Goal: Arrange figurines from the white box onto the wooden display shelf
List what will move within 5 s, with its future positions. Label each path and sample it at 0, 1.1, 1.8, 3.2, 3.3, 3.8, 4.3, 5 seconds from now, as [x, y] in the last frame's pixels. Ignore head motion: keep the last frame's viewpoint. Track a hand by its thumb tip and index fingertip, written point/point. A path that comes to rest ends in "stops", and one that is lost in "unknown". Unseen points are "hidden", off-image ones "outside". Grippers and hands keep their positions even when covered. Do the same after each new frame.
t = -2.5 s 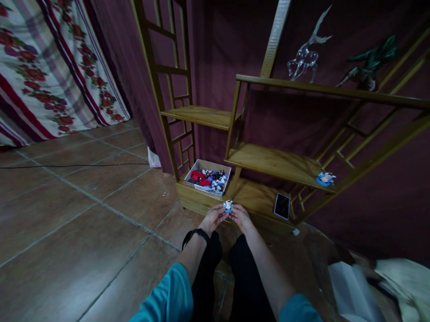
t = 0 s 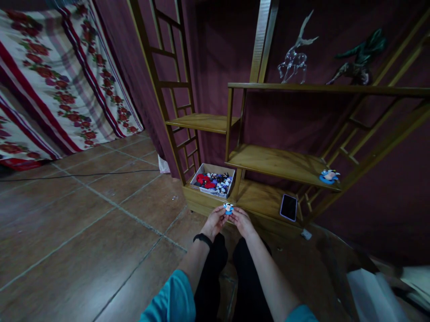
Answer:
left hand: [226, 210]/[225, 208] [229, 211]/[230, 210] [230, 211]/[230, 210] [234, 216]/[230, 209] [234, 216]/[230, 209] [232, 213]/[232, 208] [231, 211]/[229, 207] [228, 208]/[229, 209]

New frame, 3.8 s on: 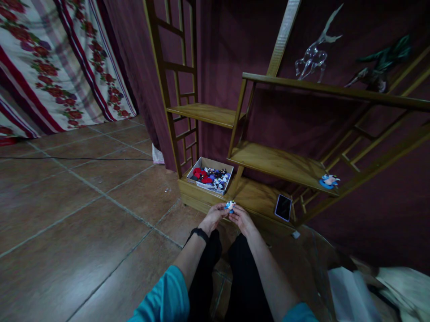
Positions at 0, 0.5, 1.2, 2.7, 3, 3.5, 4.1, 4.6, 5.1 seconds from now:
left hand: [231, 210]/[230, 206] [229, 208]/[227, 204] [227, 205]/[227, 206] [233, 218]/[238, 204] [230, 218]/[240, 205] [232, 217]/[236, 201] [232, 212]/[226, 202] [231, 212]/[233, 205] [229, 209]/[231, 205]

